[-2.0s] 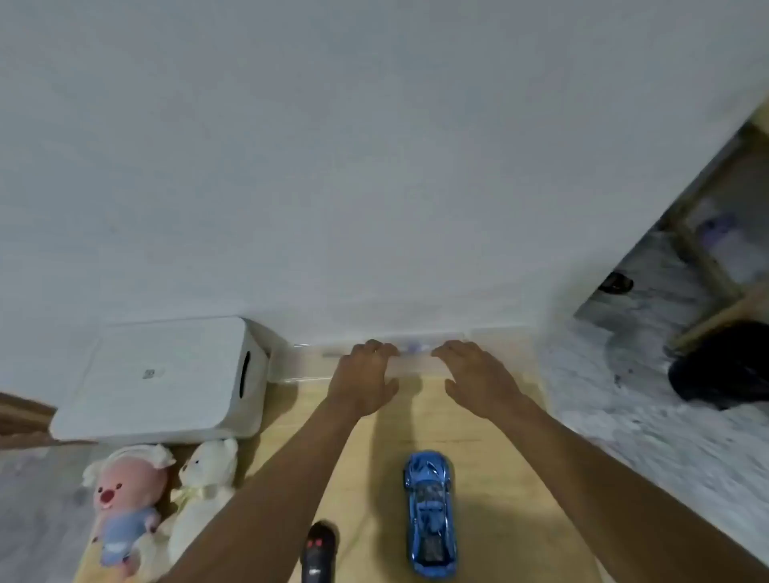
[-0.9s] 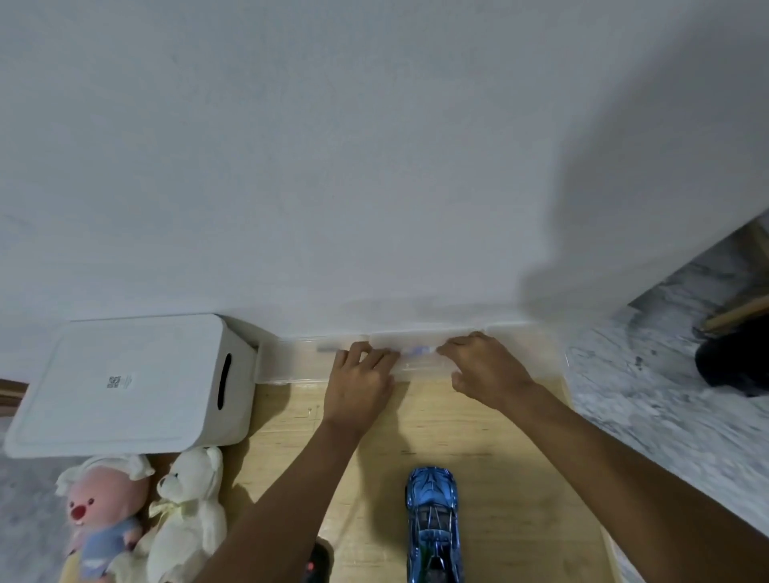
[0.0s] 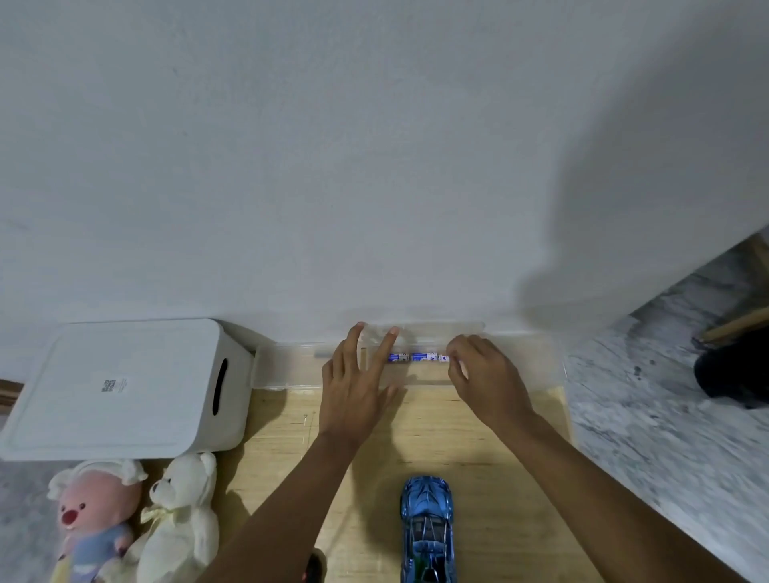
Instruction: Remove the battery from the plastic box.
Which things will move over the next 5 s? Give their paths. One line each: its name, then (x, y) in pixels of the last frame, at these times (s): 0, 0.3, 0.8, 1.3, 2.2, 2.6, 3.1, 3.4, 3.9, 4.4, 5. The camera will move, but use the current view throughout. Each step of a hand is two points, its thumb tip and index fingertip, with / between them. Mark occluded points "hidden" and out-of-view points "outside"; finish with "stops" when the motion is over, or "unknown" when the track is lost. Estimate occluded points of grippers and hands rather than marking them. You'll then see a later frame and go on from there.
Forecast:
bunch of blue and white batteries: (418, 357) (414, 359) (413, 359) (422, 352) (402, 361) (394, 365) (394, 371) (417, 382) (406, 357) (404, 368) (432, 412)
right hand: (461, 362)/(453, 354) (462, 363)/(446, 357) (417, 363)/(425, 354) (416, 365)/(427, 353) (377, 371)/(384, 359) (384, 374)/(397, 371) (396, 382)/(410, 370) (435, 374)/(421, 368) (407, 367)/(408, 357) (399, 377)/(407, 361) (434, 413)/(442, 405)

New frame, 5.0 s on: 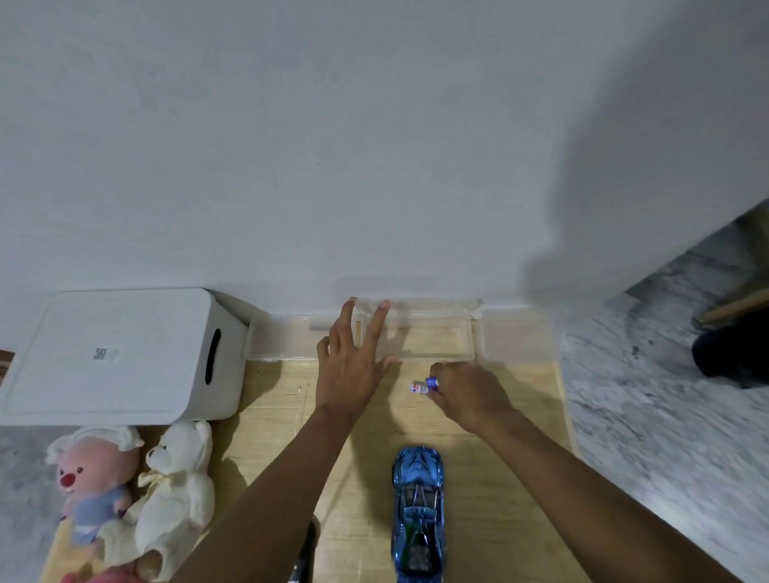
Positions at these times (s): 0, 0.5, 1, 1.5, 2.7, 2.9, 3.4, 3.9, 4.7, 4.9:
clear plastic battery box lid: (418, 307) (418, 308) (418, 310) (418, 311) (417, 342) stops
bunch of blue and white batteries: (425, 385) (425, 380) (426, 379) (426, 378) (439, 396) (443, 394) (425, 381) (429, 380) (436, 380) (436, 380)
left hand: (399, 354)/(378, 303) (397, 355)/(377, 304) (397, 355)/(378, 305) (395, 356)/(377, 306) (380, 390)/(381, 352) (385, 387)/(384, 344) (382, 396)/(385, 346) (279, 377)/(281, 341) (268, 378)/(275, 357) (292, 354)/(276, 341)
right hand: (428, 386)/(437, 378) (433, 397)/(432, 372) (450, 398)/(433, 377) (442, 392)/(435, 374) (444, 416)/(435, 401) (444, 423)/(441, 416) (435, 390)/(429, 379) (352, 359)/(339, 340) (352, 375)/(338, 358) (331, 345)/(324, 331)

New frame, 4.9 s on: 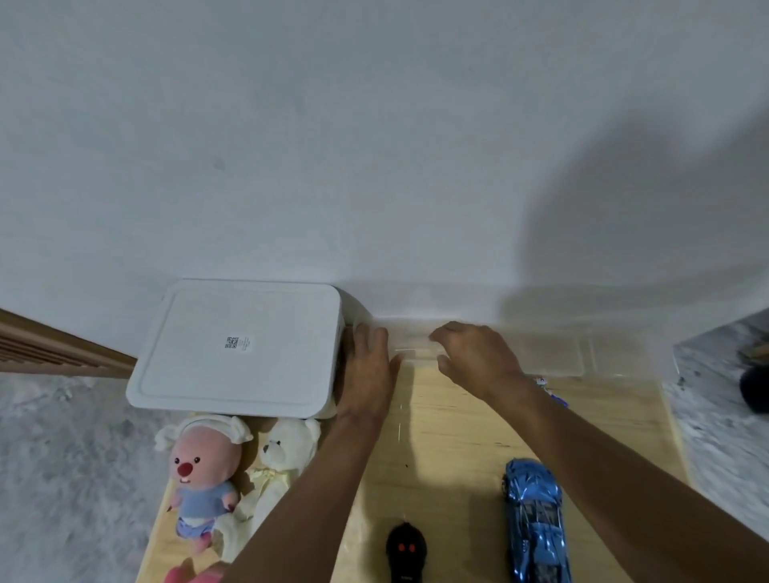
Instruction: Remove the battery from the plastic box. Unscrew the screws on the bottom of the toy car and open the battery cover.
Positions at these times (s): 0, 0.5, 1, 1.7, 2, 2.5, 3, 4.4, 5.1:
blue toy car: (536, 523) (536, 523) (536, 523) (536, 523) (536, 523) (536, 523) (536, 526) (568, 501) (541, 510)
clear plastic tool box lid: (406, 335) (415, 318) (415, 314) (417, 316) (416, 314) (407, 344) stops
small black screwdriver: (418, 333) (418, 333) (419, 347) hidden hidden hidden hidden hidden (583, 477)
left hand: (396, 356)/(381, 343) (411, 347)/(386, 300) (400, 358)/(385, 300) (404, 356)/(384, 303) (405, 354)/(385, 300) (404, 390)/(381, 339) (538, 549)/(539, 495) (558, 533)/(563, 468) (567, 572)/(543, 495)
right hand: (446, 349)/(434, 335) (443, 333)/(449, 330) (442, 341)/(434, 344) (485, 316)/(468, 317) (452, 331)/(452, 305) (452, 356)/(458, 343) (570, 550)/(564, 505) (591, 524)/(598, 474) (608, 499)/(595, 482)

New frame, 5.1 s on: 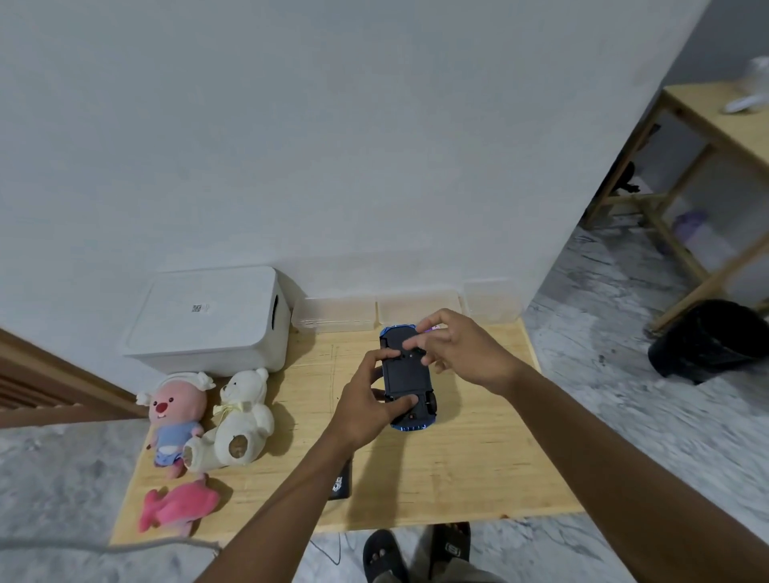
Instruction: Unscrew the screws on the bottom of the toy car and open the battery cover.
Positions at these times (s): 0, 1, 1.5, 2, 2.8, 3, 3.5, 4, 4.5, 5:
blue toy car: (407, 376) (400, 382) (402, 383) (399, 379) (402, 380) (402, 379) (402, 376) (396, 370) (393, 374) (391, 381)
small black screwdriver: (421, 340) (417, 333) (411, 341) (409, 338) (409, 333) (406, 333) (406, 330) (400, 324) (398, 331) (394, 337)
left hand: (415, 398)/(398, 355) (408, 404)/(391, 362) (408, 403)/(393, 361) (407, 398)/(389, 359) (407, 400)/(393, 361) (408, 398)/(392, 360) (410, 394)/(393, 357) (405, 388)/(385, 351) (401, 392)/(381, 355) (400, 401)/(379, 362)
right hand: (425, 339)/(420, 334) (411, 341)/(414, 336) (411, 344)/(413, 340) (412, 335)/(398, 325) (411, 329)/(403, 323) (405, 330)/(409, 331) (411, 330)/(404, 326) (403, 325)/(396, 315) (398, 331)/(393, 324) (391, 336)/(393, 332)

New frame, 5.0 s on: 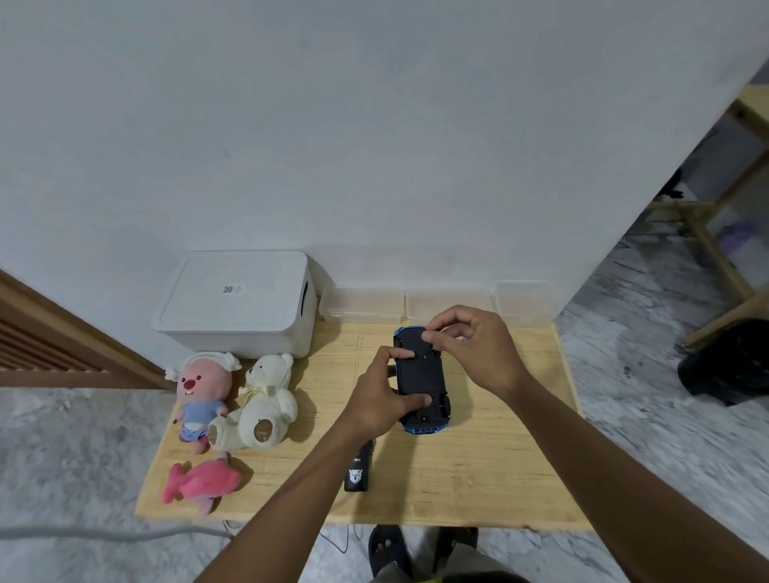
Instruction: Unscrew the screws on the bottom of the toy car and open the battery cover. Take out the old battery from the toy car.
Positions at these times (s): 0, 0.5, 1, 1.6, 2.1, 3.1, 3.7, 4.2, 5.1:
blue toy car: (422, 379) (418, 380) (415, 384) (410, 390) (410, 401) (417, 403) (421, 402) (424, 402) (422, 387)
small black screwdriver: (430, 335) (427, 337) (427, 340) (463, 350) (450, 406) hidden hidden hidden hidden
black battery cover: (421, 375) (421, 375) (421, 375) (421, 375) (421, 375) (416, 398) (439, 385) (499, 410) (500, 411)
blue and white AA battery: hidden hidden hidden hidden hidden hidden (414, 392) (414, 392) (429, 381)
left hand: (430, 401)/(410, 358) (425, 402)/(405, 360) (423, 407)/(402, 364) (417, 412)/(400, 370) (414, 421)/(399, 382) (421, 434)/(415, 374) (422, 432)/(417, 371) (425, 433)/(410, 366) (439, 430)/(411, 362)
right hand: (427, 334)/(430, 330) (426, 337)/(426, 332) (422, 342)/(421, 337) (463, 340)/(461, 323) (447, 406)/(448, 394) (423, 415)/(424, 380) (441, 406)/(445, 370) (502, 432)/(502, 402) (419, 383)/(436, 380)

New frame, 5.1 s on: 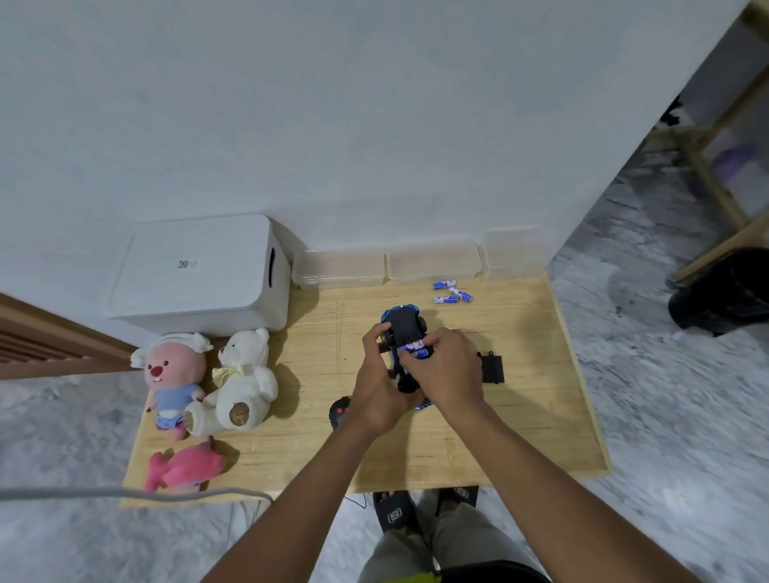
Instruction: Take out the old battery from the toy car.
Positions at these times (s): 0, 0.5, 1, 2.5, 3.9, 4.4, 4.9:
blue toy car: (406, 353) (398, 358) (403, 359) (402, 354) (403, 357) (410, 357) (396, 367)
blue and white AA battery: (416, 345) (403, 344) hidden hidden (433, 344) (471, 335) (465, 361)
blue and white AA battery: (422, 353) (422, 353) (422, 353) (447, 339) (430, 354) (469, 343) (464, 365)
blue and white AA battery: (406, 371) (406, 371) (406, 371) (406, 371) (405, 355) (467, 339) (462, 365)
left hand: (427, 397)/(393, 328) (415, 405)/(381, 324) (416, 405)/(381, 323) (414, 397)/(381, 318) (426, 404)/(388, 324) (415, 403)/(388, 320) (395, 406)/(378, 332)
right hand: (403, 350)/(421, 345) (404, 343)/(414, 343) (440, 323)/(428, 325) (439, 333)/(436, 356) (399, 346)/(405, 334) (450, 332)/(437, 342) (439, 362)/(435, 364)

